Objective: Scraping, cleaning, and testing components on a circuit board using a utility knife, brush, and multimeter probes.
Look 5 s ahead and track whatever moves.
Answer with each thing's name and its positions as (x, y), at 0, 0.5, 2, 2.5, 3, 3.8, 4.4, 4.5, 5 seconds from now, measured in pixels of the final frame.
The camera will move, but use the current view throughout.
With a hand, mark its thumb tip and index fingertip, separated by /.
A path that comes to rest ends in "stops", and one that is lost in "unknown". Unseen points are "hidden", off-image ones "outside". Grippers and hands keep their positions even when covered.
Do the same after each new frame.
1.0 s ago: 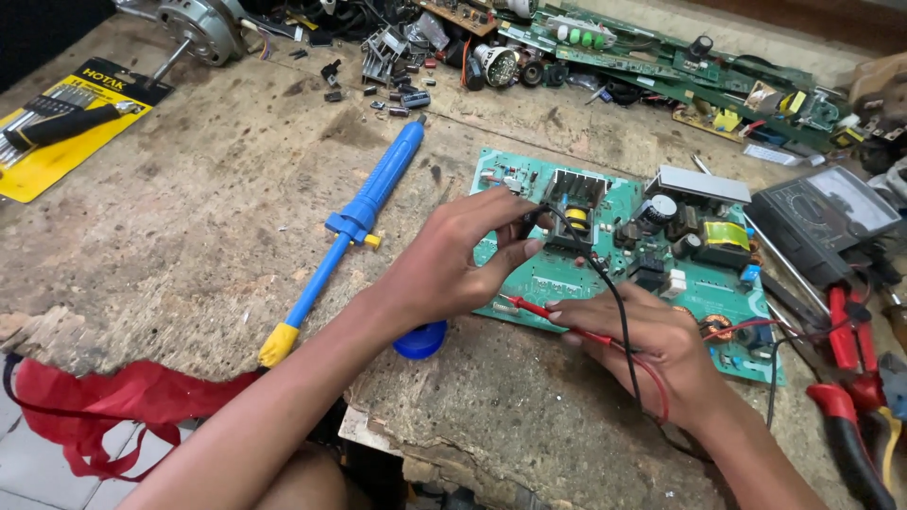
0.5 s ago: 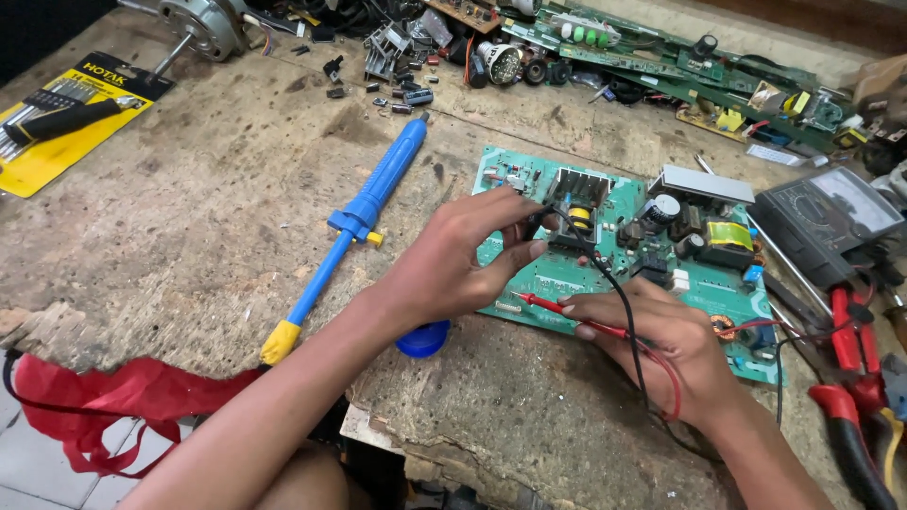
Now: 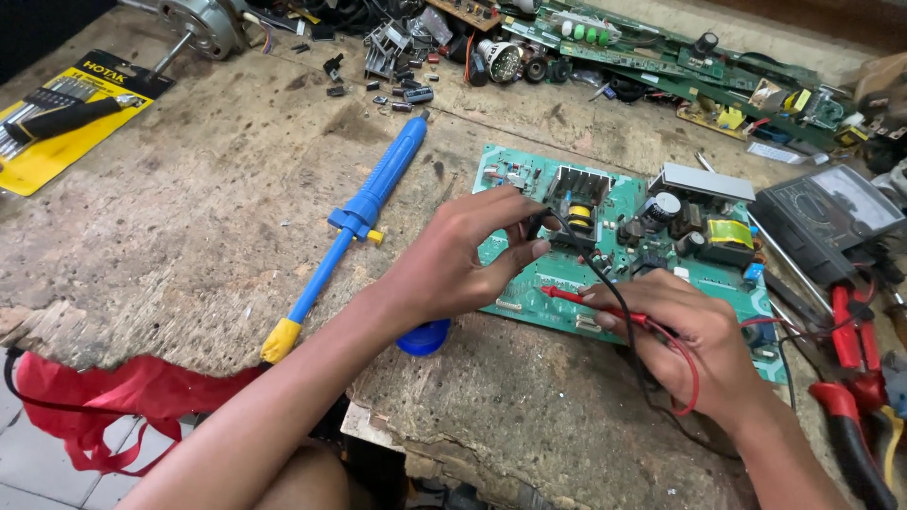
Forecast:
red multimeter probe: (595, 305) (593, 303) (603, 301) (594, 304) (593, 304) (581, 308) (574, 308) stops
right hand: (602, 322)/(592, 302) (603, 322)/(593, 295) (611, 312)/(602, 297) (597, 319)/(588, 300) (593, 320)/(588, 304) (586, 326)/(578, 310) (583, 330)/(572, 311) stops

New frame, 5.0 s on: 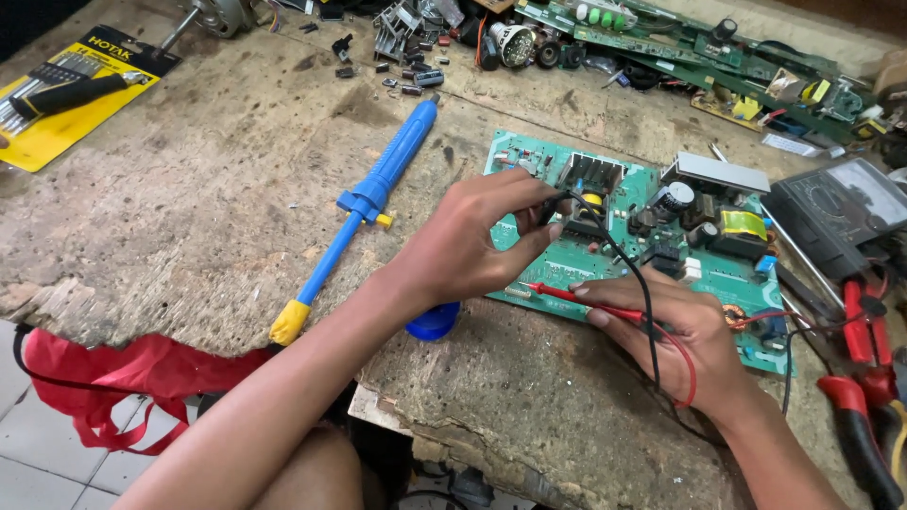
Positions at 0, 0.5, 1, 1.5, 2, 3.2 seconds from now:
red multimeter probe: (582, 300) (583, 300) (582, 300) (579, 301) (581, 303) (695, 255)
black multimeter probe: (547, 210) (546, 211) (547, 211) (546, 210) (550, 209) (569, 223)
left hand: (555, 234)/(565, 210) (554, 232)/(564, 210) (554, 232)/(564, 210) (553, 230)/(563, 210) (554, 234)/(564, 210) (576, 239)/(588, 219)
right hand: (591, 319)/(580, 303) (590, 320)/(580, 300) (589, 318)/(579, 302) (586, 322)/(574, 302) (586, 320)/(573, 300) (692, 281)/(678, 257)

